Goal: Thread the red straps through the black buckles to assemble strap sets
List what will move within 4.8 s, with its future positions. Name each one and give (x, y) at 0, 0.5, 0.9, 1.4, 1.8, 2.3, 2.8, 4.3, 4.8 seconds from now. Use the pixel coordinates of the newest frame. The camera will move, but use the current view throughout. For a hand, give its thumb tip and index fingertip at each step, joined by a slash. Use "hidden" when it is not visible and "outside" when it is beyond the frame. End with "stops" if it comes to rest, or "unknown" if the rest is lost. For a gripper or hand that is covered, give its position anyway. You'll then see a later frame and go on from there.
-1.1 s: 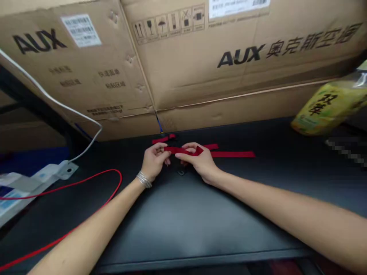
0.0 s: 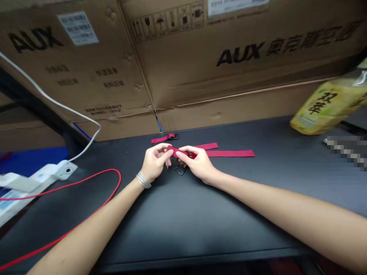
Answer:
left hand: (176, 151)/(173, 150) (175, 152)/(174, 150) (174, 151)/(174, 147) (175, 151)/(180, 147) (176, 151)/(181, 148) (177, 152)/(181, 148) (177, 152)/(183, 149) (176, 150)/(176, 154) (179, 153)/(176, 151)

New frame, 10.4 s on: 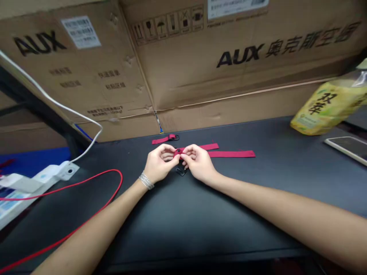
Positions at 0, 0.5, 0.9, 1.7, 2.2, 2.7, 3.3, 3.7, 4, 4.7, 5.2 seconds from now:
left hand: (181, 157)/(176, 153) (179, 155)/(174, 154) (180, 155)/(178, 151) (176, 151)/(172, 163) (178, 152)/(172, 164) stops
right hand: (180, 155)/(183, 154) (179, 156)/(180, 151) (179, 155)/(182, 153) (175, 159)/(177, 159) (174, 159)/(176, 159) (173, 158)/(176, 163) (173, 159)/(177, 164) (172, 159)/(176, 164) stops

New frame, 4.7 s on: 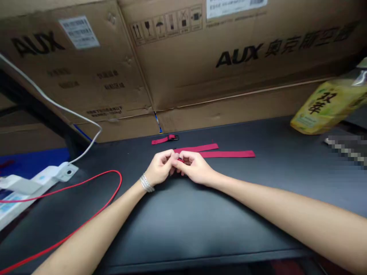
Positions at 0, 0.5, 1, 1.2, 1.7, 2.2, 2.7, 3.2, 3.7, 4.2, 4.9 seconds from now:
left hand: (180, 154)/(174, 166) (178, 152)/(173, 164) (178, 151)/(177, 164) (180, 153)/(177, 166) (181, 153)/(179, 169) (179, 151)/(178, 165) (183, 158)/(181, 172) (180, 156)/(180, 172) (178, 154)/(181, 170) (182, 158)/(181, 169) (181, 159)/(178, 169)
right hand: (171, 162)/(178, 168) (171, 159)/(177, 167) (174, 156)/(175, 164) (173, 157)/(176, 166) (173, 157)/(176, 167) (173, 156)/(175, 165) (172, 160)/(173, 171) (172, 159)/(174, 171) (173, 156)/(174, 171) (174, 157)/(177, 169) (174, 154)/(177, 169)

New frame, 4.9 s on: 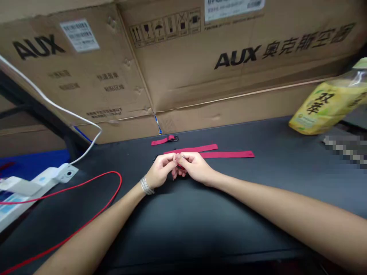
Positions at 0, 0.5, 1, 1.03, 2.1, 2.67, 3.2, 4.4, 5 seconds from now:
left hand: (180, 160)/(178, 169) (182, 164)/(179, 171) (182, 164)/(178, 171) (182, 165)/(178, 170) (179, 164)/(173, 168) (177, 164)/(171, 167) stops
right hand: (174, 155)/(176, 169) (175, 155)/(176, 172) (175, 154)/(177, 171) (175, 154)/(177, 171) (179, 160)/(178, 167) (179, 161)/(178, 167) (178, 161)/(177, 167) (177, 163)/(174, 168) (177, 164)/(173, 168)

